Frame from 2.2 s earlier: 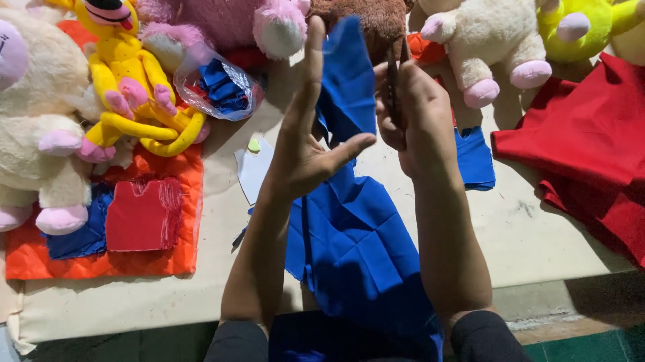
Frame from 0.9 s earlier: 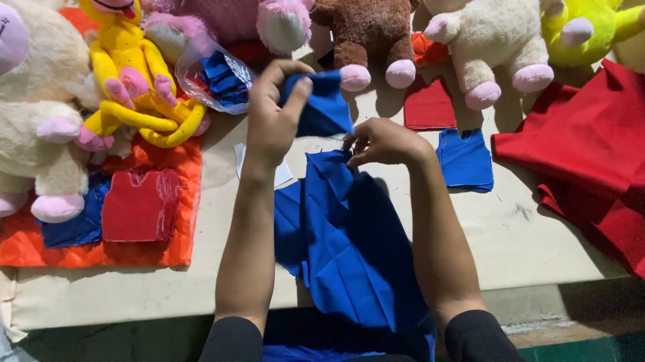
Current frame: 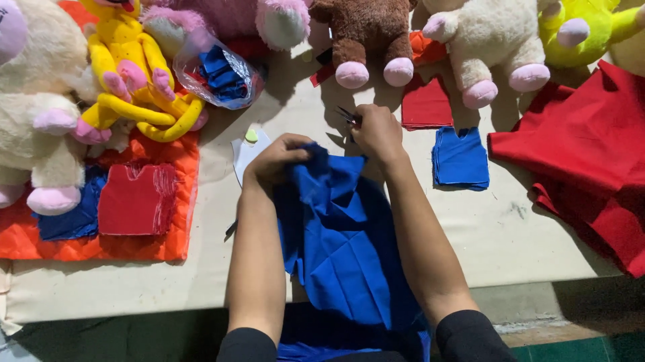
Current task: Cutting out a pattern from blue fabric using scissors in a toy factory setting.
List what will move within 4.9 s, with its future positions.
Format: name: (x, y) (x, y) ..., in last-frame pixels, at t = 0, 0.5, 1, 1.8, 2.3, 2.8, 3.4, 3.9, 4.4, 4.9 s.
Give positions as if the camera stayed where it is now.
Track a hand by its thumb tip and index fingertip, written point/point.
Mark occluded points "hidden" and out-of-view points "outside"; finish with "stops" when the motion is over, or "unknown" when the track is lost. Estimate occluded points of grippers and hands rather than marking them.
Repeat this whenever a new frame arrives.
small blue fabric piece with chalk marks: (313, 169) (288, 120) (296, 120) (307, 121) (326, 128) (336, 123) (325, 126) (330, 119) (309, 104) (308, 102)
small black thread snips: (350, 118) (355, 114) (292, 80) (333, 101) (354, 112) (376, 107) (365, 111) (370, 110) (337, 119) (336, 113)
left hand: (314, 155)/(318, 152) (281, 108)/(279, 105) (296, 108)/(298, 99) (308, 117)/(302, 108) (329, 123)/(323, 119) (335, 130)/(329, 120) (303, 109)/(300, 97) (332, 122)/(333, 104) (311, 112)/(303, 93) (311, 111)/(304, 93)
right hand: (353, 128)/(354, 121) (363, 124)/(365, 118) (288, 79)/(284, 75) (310, 74)/(308, 74) (330, 124)/(333, 118) (348, 105)/(354, 105) (340, 118)/(345, 115) (346, 109)/(351, 105) (343, 115)/(326, 120) (342, 116)/(328, 112)

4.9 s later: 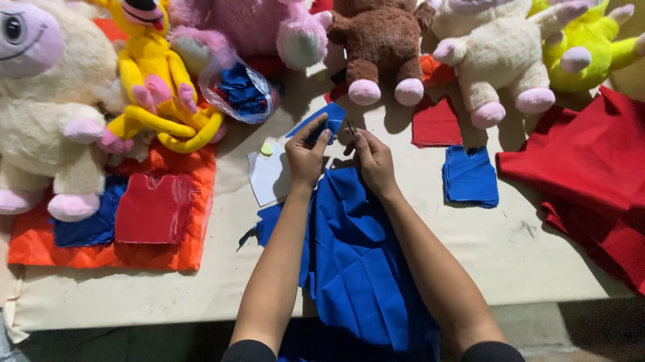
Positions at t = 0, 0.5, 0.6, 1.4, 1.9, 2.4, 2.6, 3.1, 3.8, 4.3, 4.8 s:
small blue fabric piece with chalk marks: (324, 121) (326, 126) (322, 125) (335, 122) (331, 121) (335, 122) (339, 123) (341, 122) (341, 123) (346, 137) (363, 138)
small black thread snips: (352, 132) (348, 142) (344, 143) (347, 143) (348, 143) (352, 145) (353, 143) (356, 142) (357, 143) (376, 129) (390, 135)
left hand: (327, 130)/(321, 113) (330, 135)/(322, 115) (326, 135)/(316, 114) (340, 140)/(328, 108) (339, 140)/(320, 106) (345, 143)/(325, 106) (345, 143)/(324, 103) (349, 146)/(325, 102) (349, 146)/(324, 104) (345, 154)/(335, 111) (357, 149)/(353, 122)
right hand: (357, 135)/(344, 131) (354, 142)/(343, 137) (352, 143)/(341, 140) (353, 141)/(344, 140) (353, 143)/(355, 139) (353, 144)/(359, 137) (354, 143)/(360, 135) (355, 144)/(361, 136) (356, 144)/(360, 137) (372, 133)/(367, 130) (363, 133)/(373, 139)

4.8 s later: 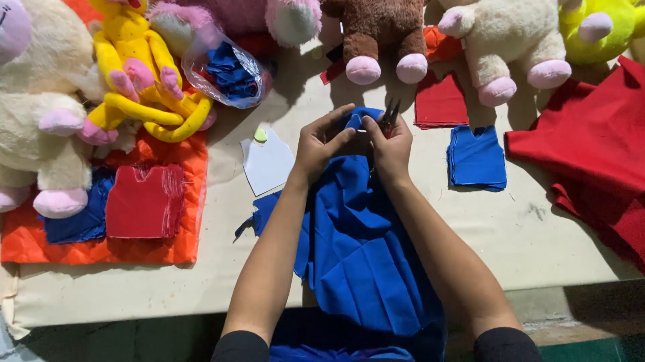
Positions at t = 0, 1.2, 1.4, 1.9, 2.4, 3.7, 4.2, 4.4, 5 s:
small blue fabric piece with chalk marks: (361, 120) (342, 112) (343, 113) (351, 117) (354, 117) (360, 116) (357, 112) (357, 113) (358, 120)
small black thread snips: (390, 116) (351, 135) (351, 133) (353, 131) (354, 131) (358, 131) (360, 132) (359, 132) (358, 137)
left hand: (355, 132)/(350, 103) (340, 119)/(338, 103) (340, 118)/(337, 103) (347, 121)/(340, 105) (348, 122)/(340, 104) (359, 129)/(349, 106) (359, 130)/(349, 106) (358, 129)/(349, 105) (353, 139)/(350, 110)
right hand: (362, 114)/(372, 121) (356, 131)/(351, 151) (355, 134)/(348, 152) (355, 129)/(349, 148) (354, 128)/(351, 150) (361, 124)/(355, 146) (362, 124)/(359, 147) (360, 124)/(359, 148) (360, 130)/(361, 153)

